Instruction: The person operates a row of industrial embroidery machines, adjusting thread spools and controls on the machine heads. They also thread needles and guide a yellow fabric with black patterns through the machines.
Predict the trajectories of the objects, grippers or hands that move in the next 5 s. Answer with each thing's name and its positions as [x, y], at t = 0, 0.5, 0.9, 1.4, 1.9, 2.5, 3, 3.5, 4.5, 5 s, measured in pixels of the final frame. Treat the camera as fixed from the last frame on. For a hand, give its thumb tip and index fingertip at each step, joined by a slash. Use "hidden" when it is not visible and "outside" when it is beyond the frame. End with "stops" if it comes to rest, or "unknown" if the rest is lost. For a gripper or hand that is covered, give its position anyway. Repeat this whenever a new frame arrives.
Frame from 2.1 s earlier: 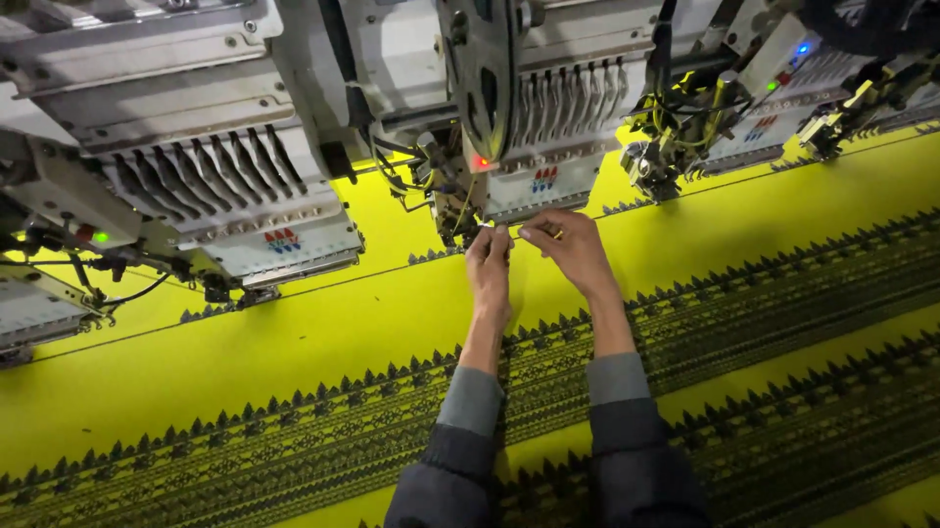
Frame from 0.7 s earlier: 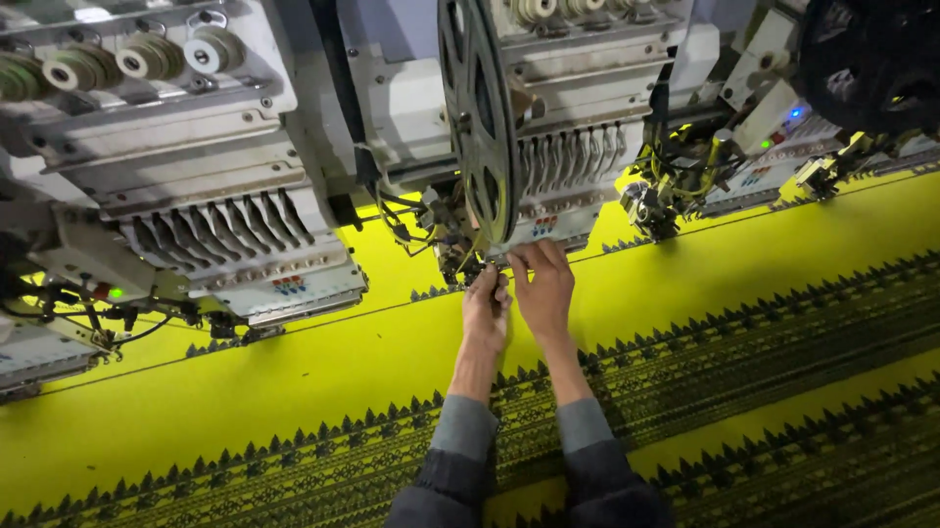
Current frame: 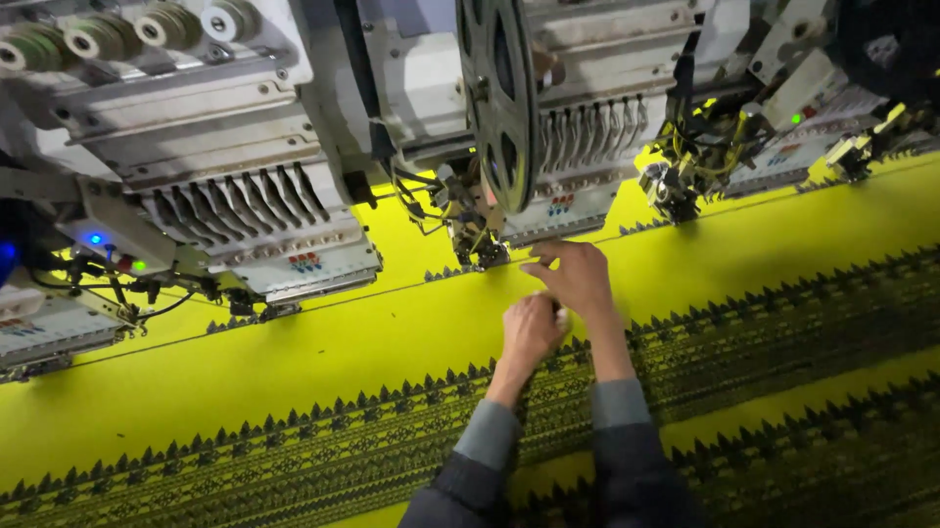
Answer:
thin dark embroidery thread: [526, 264] [534, 275] [524, 266] [514, 262] [513, 258] [512, 255] [513, 265] [538, 276] [515, 282] [503, 285]
left hand: [562, 320]/[558, 317] [513, 287]/[513, 257] [509, 296]/[517, 271] [501, 296]/[512, 266] [501, 298]/[509, 256] [508, 300]/[513, 252] [503, 294]/[509, 255] [519, 282]/[528, 280] [470, 279]/[479, 281] [505, 289]/[507, 285]
right hand: [524, 268]/[532, 256] [565, 270]/[577, 285] [529, 274]/[530, 257] [532, 276]/[519, 258] [529, 266]/[519, 247] [523, 271]/[521, 249] [548, 296]/[524, 276] [556, 274]/[564, 289] [523, 282]/[520, 284] [516, 287]/[514, 287]

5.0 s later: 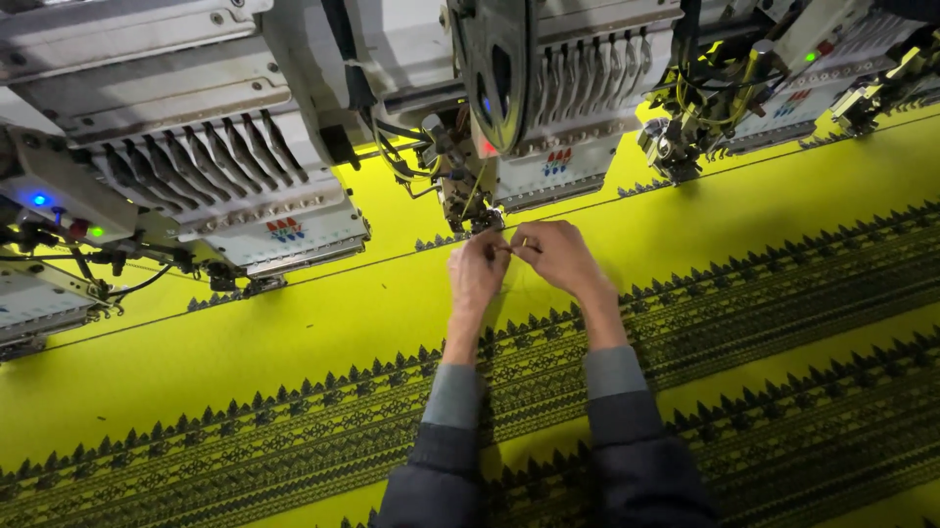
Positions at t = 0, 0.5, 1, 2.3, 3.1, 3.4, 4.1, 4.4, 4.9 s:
thin dark embroidery thread: [504, 248] [500, 237] [498, 234] [509, 223] [507, 229] [506, 229] [508, 221] stops
left hand: [506, 252]/[507, 249] [498, 256]/[498, 240] [483, 249]/[487, 244] [499, 235]/[503, 217] [495, 240]/[500, 229] [496, 240]/[502, 229] [504, 223]/[504, 215] stops
right hand: [518, 249]/[515, 249] [517, 253]/[514, 260] [512, 240]/[509, 239] [512, 224]/[513, 221] [515, 231]/[513, 225] [515, 229]/[515, 224] [518, 227]/[518, 222] [515, 222]/[518, 216] [513, 217]/[517, 212]

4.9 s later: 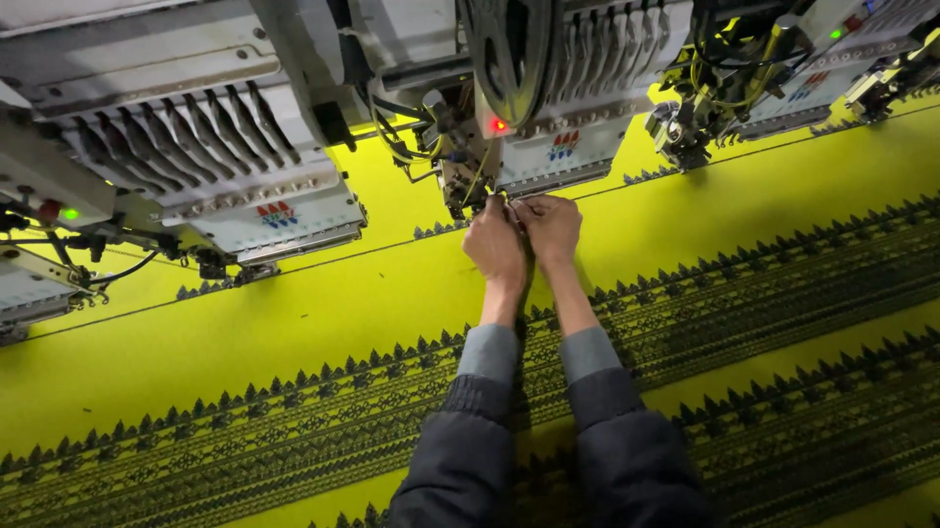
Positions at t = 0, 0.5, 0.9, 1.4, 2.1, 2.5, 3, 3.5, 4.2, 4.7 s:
thin dark embroidery thread: [507, 204] [500, 217] [502, 220] [510, 225] [535, 221] [520, 225] hidden hidden hidden hidden
left hand: [510, 208]/[505, 205] [493, 225]/[491, 224] [492, 222]/[493, 220] [507, 231]/[505, 230] [537, 245]/[541, 238] [511, 252]/[514, 251] [521, 252]/[517, 228] [535, 317]/[551, 277] [736, 506]/[784, 421] outside
right hand: [516, 206]/[520, 201] [516, 218]/[521, 204] [521, 220]/[515, 210] [526, 210]/[513, 211] [544, 197]/[532, 178] [546, 191]/[538, 167] [553, 191]/[547, 203] [530, 273]/[541, 243] [772, 480]/[808, 400] outside

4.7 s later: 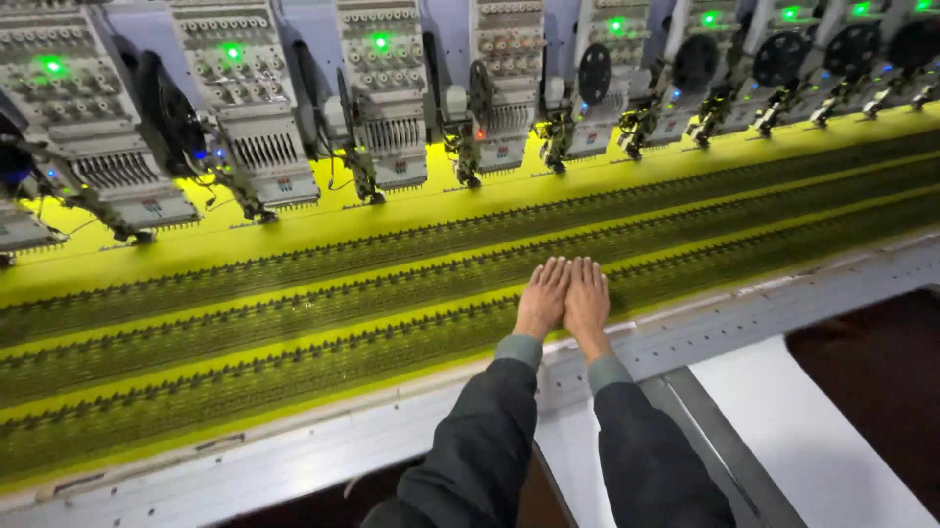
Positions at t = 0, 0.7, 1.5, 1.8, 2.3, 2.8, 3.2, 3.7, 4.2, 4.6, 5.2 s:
left hand: [562, 292]/[573, 264] [663, 454]/[664, 411] outside outside outside outside outside outside outside outside outside
right hand: [577, 281]/[578, 254] [662, 446]/[662, 403] outside outside outside outside outside outside outside outside outside

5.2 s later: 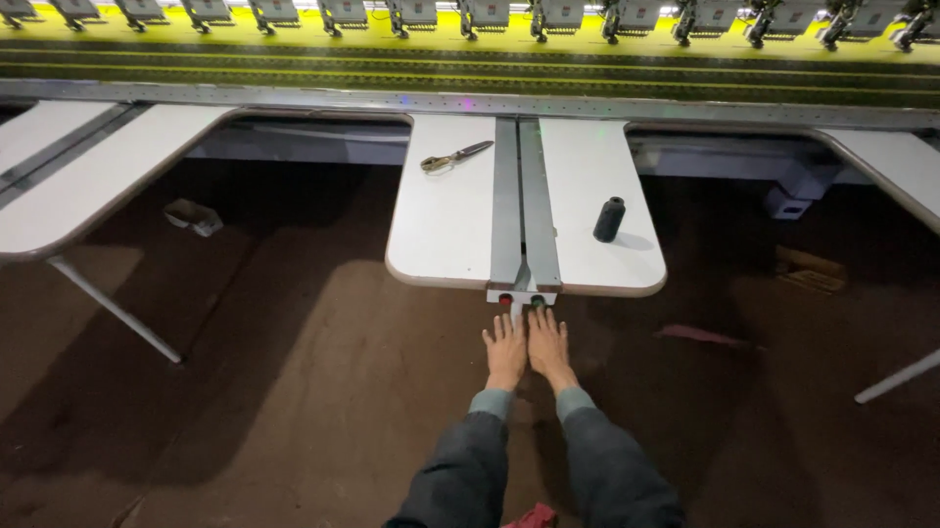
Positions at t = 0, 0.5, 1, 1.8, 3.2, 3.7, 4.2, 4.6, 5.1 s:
left hand: [518, 335]/[518, 313] [526, 358]/[521, 328] [521, 344]/[514, 318] [551, 304]/[551, 272] [632, 231]/[633, 201] [644, 201]/[646, 174] [682, 148]/[679, 124] [706, 136]/[705, 114] [694, 97]/[693, 76]
right hand: [537, 345]/[530, 311] [534, 335]/[530, 306] [529, 328]/[527, 307] [579, 297]/[571, 255] [654, 237]/[645, 198] [652, 237]/[652, 179] [693, 184]/[686, 132] [717, 153]/[714, 108] [702, 107]/[699, 76]

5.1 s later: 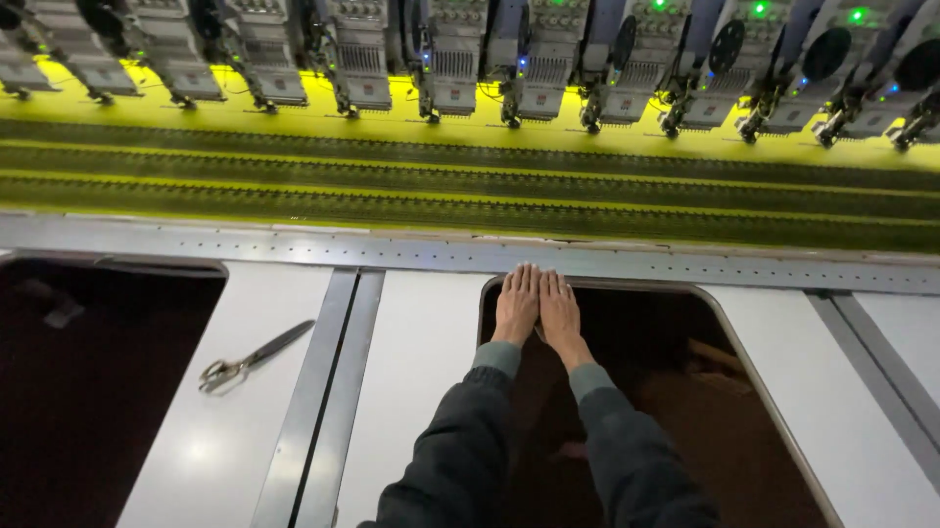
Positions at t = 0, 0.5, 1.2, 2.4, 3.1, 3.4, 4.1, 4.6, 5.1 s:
left hand: [536, 296]/[538, 267] [542, 250]/[543, 225] [542, 188]/[545, 168] [558, 45]/[562, 28] outside outside outside outside outside
right hand: [544, 311]/[541, 273] [550, 267]/[548, 231] [551, 205]/[549, 177] [580, 20]/[587, 10] [584, 16]/[580, 11] stops

